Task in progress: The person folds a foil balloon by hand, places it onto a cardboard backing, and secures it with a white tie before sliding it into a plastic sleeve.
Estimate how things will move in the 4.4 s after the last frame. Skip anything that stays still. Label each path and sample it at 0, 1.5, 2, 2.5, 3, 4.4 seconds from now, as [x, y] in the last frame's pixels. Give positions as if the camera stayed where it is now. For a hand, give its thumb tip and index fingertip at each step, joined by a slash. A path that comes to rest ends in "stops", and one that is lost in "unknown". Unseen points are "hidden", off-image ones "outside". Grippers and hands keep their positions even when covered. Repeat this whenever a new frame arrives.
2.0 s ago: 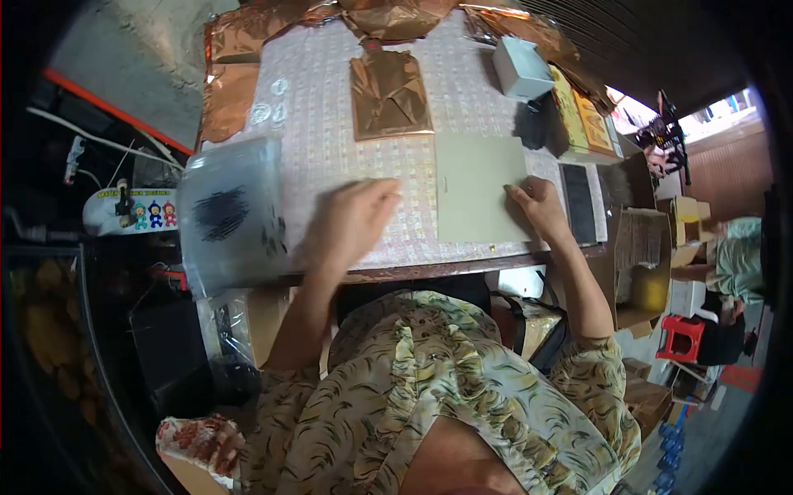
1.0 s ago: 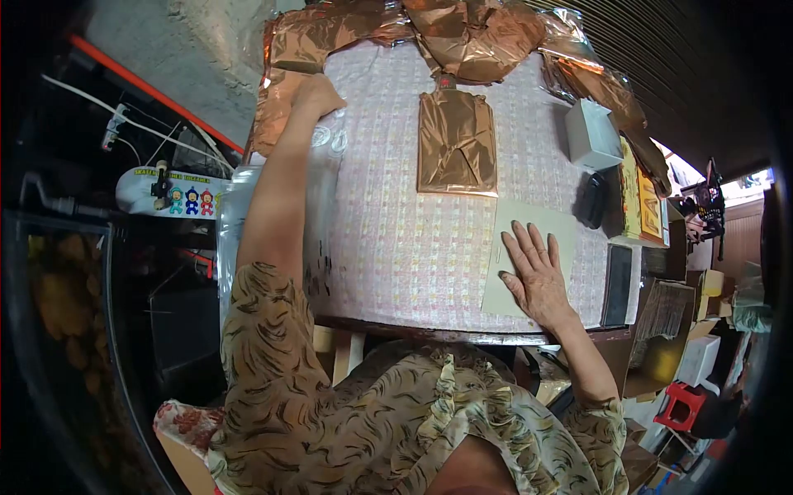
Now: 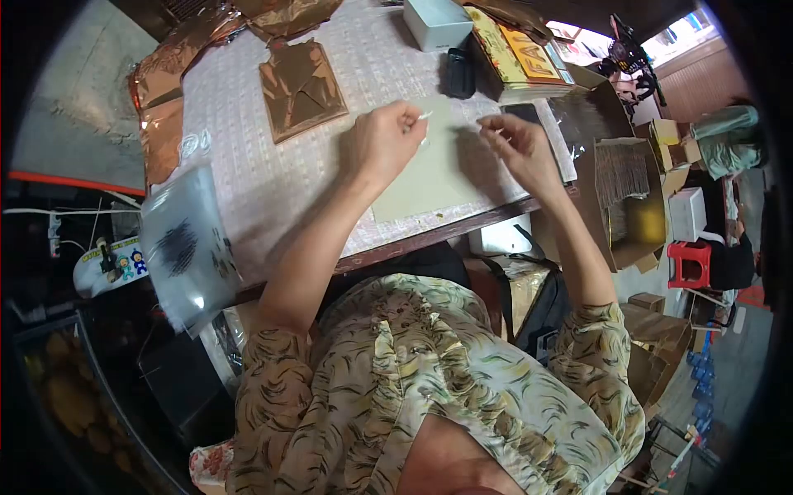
copper foil balloon: [301, 89] [301, 89] [301, 89] [301, 89] [301, 89] [292, 64]
coiled white tie: [423, 121] [404, 151] stops
left hand: [425, 121]/[416, 116] [378, 184]/[368, 164] [403, 171]/[401, 158] [258, 109]/[255, 108] [275, 101]/[264, 110] [259, 77]/[265, 77]
right hand: [487, 134]/[478, 124] [421, 140]/[409, 129] [415, 135]/[400, 125] [340, 66]/[346, 67] [326, 71]/[338, 72] [324, 47]/[326, 50]

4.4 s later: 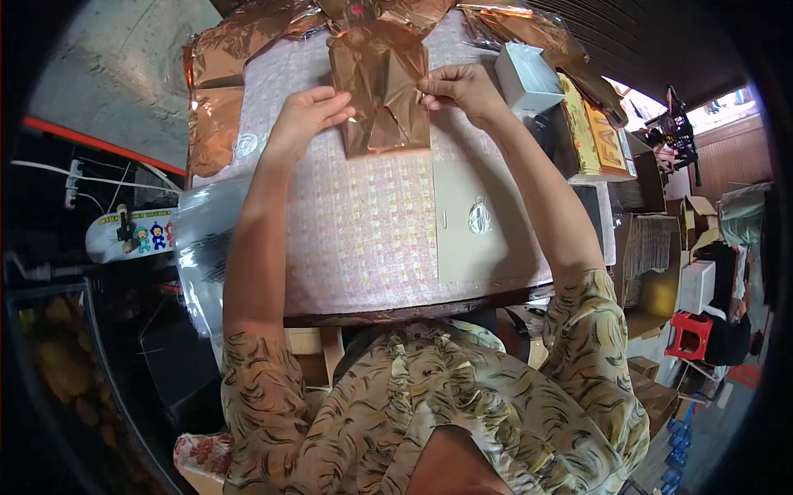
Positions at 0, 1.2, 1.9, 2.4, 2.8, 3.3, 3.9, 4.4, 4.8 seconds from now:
copper foil balloon: [382, 92] [393, 151] [384, 127] [386, 130] [385, 127] [384, 129] stops
left hand: [344, 96]/[349, 97] [354, 173]/[364, 160] [358, 162]/[351, 160] [361, 155]/[349, 162] [360, 157]/[349, 162] [368, 161]/[351, 167] [368, 162]/[350, 168] [367, 161]/[353, 162] [368, 156]/[360, 114]
right hand: [421, 83]/[420, 87] [439, 151]/[432, 141] [432, 143]/[435, 140] [426, 145]/[438, 144] [425, 141]/[436, 141] [424, 142]/[439, 144] [426, 140]/[436, 128] [375, 181]/[391, 121] [374, 182]/[393, 122]

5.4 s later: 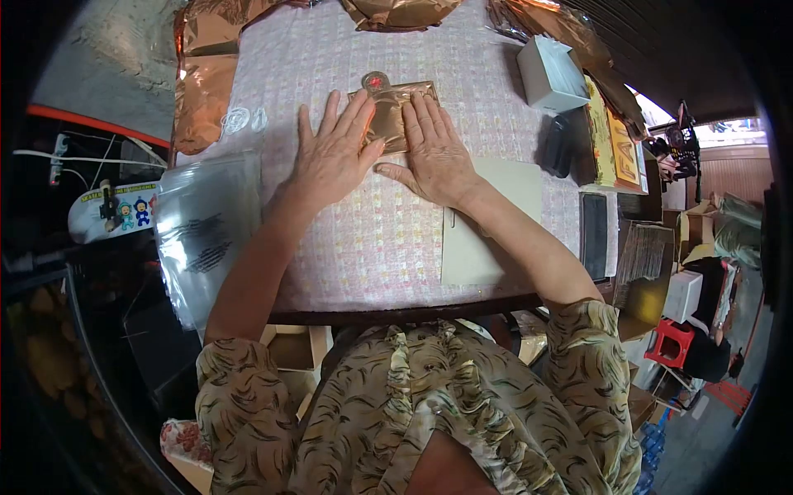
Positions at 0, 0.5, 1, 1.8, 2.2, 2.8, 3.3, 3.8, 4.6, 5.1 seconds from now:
left hand: [376, 144]/[366, 103] [373, 142]/[356, 98] [381, 103]/[364, 79] [395, 107]/[383, 93] [399, 102]/[393, 93] [385, 93]/[384, 76] [373, 94]/[360, 68] [385, 141]/[359, 87] [386, 144]/[384, 100] unknown
right hand: [379, 171]/[410, 103] [379, 167]/[413, 102] [378, 168]/[414, 100] [379, 167]/[414, 103] [378, 167]/[414, 102] [379, 167]/[411, 101] [379, 166]/[391, 106] [379, 168]/[398, 105] [380, 165]/[409, 103] [412, 168]/[407, 113]

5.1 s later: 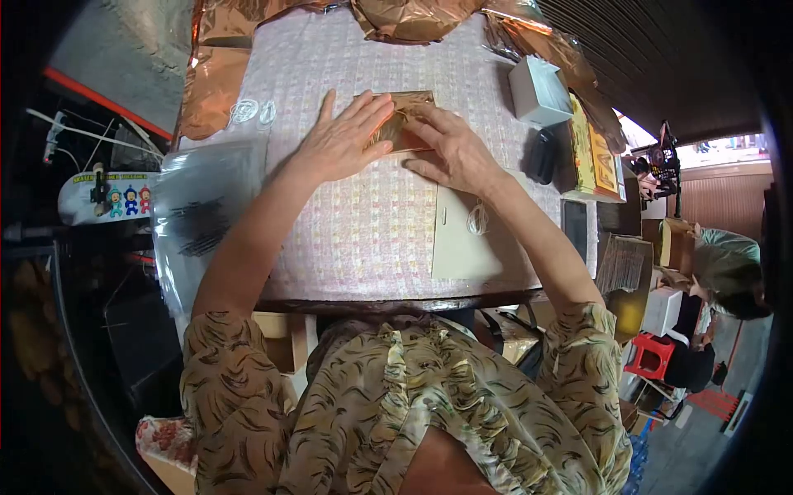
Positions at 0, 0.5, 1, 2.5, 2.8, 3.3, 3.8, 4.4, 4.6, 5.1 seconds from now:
copper foil balloon: [394, 123] [399, 122] [409, 113] [469, 186] [438, 179] [426, 187] [455, 185] [416, 193] stops
cardboard backing sheet: [482, 220] [482, 220] [482, 220] [417, 193] [417, 197] stops
coiled white tie: [477, 219] [477, 219] [477, 219] [397, 185] [392, 187] [383, 190] [406, 193] hidden hidden hidden
right hand: [410, 167]/[409, 116] [416, 161]/[407, 128] [408, 138]/[404, 120] [501, 198]/[493, 196] [465, 190]/[459, 190] [451, 197]/[448, 201] [479, 199]/[475, 200] [440, 204]/[440, 207] [440, 204]/[439, 209] [451, 201]/[442, 208]

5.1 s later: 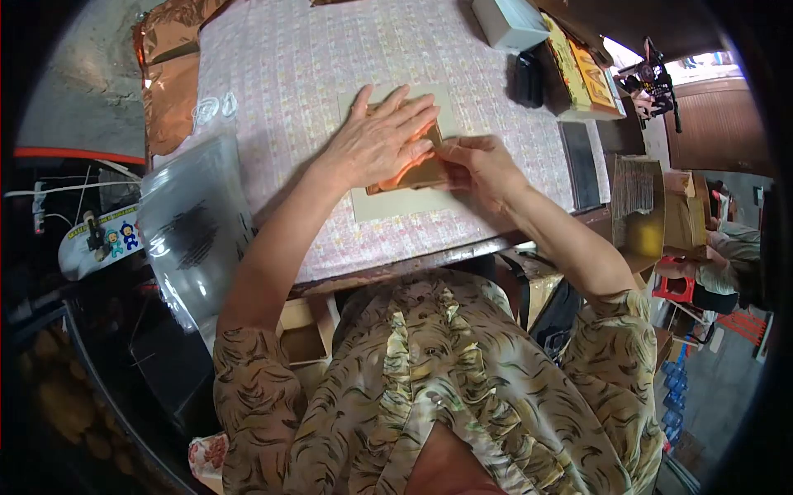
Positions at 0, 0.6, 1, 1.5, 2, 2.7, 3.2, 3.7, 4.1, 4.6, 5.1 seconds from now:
left hand: [428, 144]/[434, 107] [426, 147]/[428, 104] [401, 168]/[389, 95] [375, 164]/[351, 100] [356, 171]/[348, 166] [427, 170]/[425, 115] [428, 167]/[437, 123] stops
right hand: [438, 143]/[431, 152] [443, 151]/[438, 115] [435, 156]/[427, 115] unknown

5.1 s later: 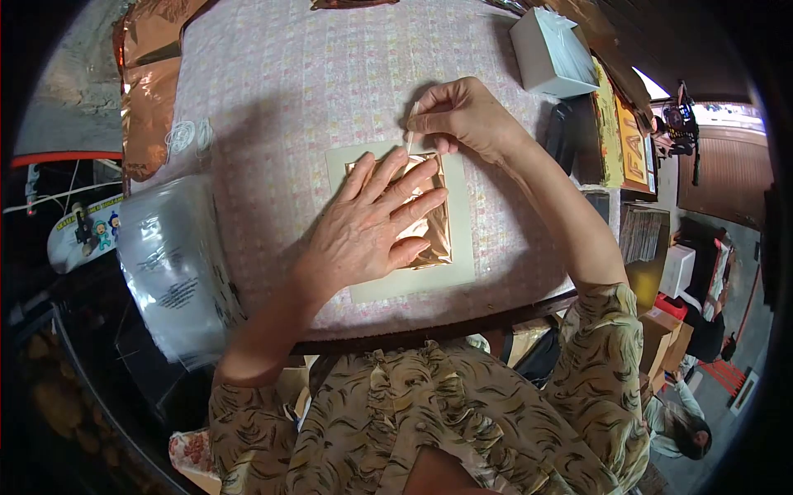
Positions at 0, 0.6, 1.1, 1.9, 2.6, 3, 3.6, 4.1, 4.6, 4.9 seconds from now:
thin translucent straw: [409, 141] [431, 156] [438, 206] [446, 288] [431, 284] [437, 281] [445, 288] [442, 262] hidden hidden
left hand: [422, 245]/[439, 193] [421, 243]/[441, 193] [419, 237]/[443, 192] [426, 238]/[443, 194] [430, 249]/[444, 196] [431, 250]/[443, 193] [430, 250]/[444, 192] [429, 254]/[444, 192] [433, 264]/[442, 188] [434, 264]/[423, 168]
right hand: [411, 123]/[413, 122] [436, 158]/[457, 150] [486, 154]/[481, 161] [463, 307]/[468, 302] [439, 302]/[445, 304] [454, 304]/[459, 300] [468, 308]/[471, 305] [459, 287]/[462, 282] [514, 219]/[520, 190] [436, 233]/[424, 196]

